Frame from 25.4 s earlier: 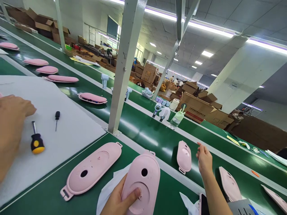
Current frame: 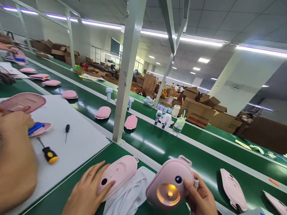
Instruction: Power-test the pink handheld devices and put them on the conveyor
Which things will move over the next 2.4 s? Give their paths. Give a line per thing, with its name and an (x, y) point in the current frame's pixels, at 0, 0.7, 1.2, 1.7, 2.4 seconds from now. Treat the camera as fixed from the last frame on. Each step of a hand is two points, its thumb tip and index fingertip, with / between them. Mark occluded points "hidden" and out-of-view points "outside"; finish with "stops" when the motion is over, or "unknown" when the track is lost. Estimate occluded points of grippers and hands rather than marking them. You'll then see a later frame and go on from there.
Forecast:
pink oval handheld device: (170, 185) (185, 152) (186, 156) (189, 158) (189, 159)
pink oval handheld device: (117, 174) (114, 171) hidden hidden (151, 181)
left hand: (112, 181)/(110, 166) (109, 176)/(104, 156) unknown
right hand: (186, 178)/(184, 171) (192, 145)/(193, 146) (192, 146)/(193, 147) (187, 146)/(186, 147) (161, 198)/(155, 187)

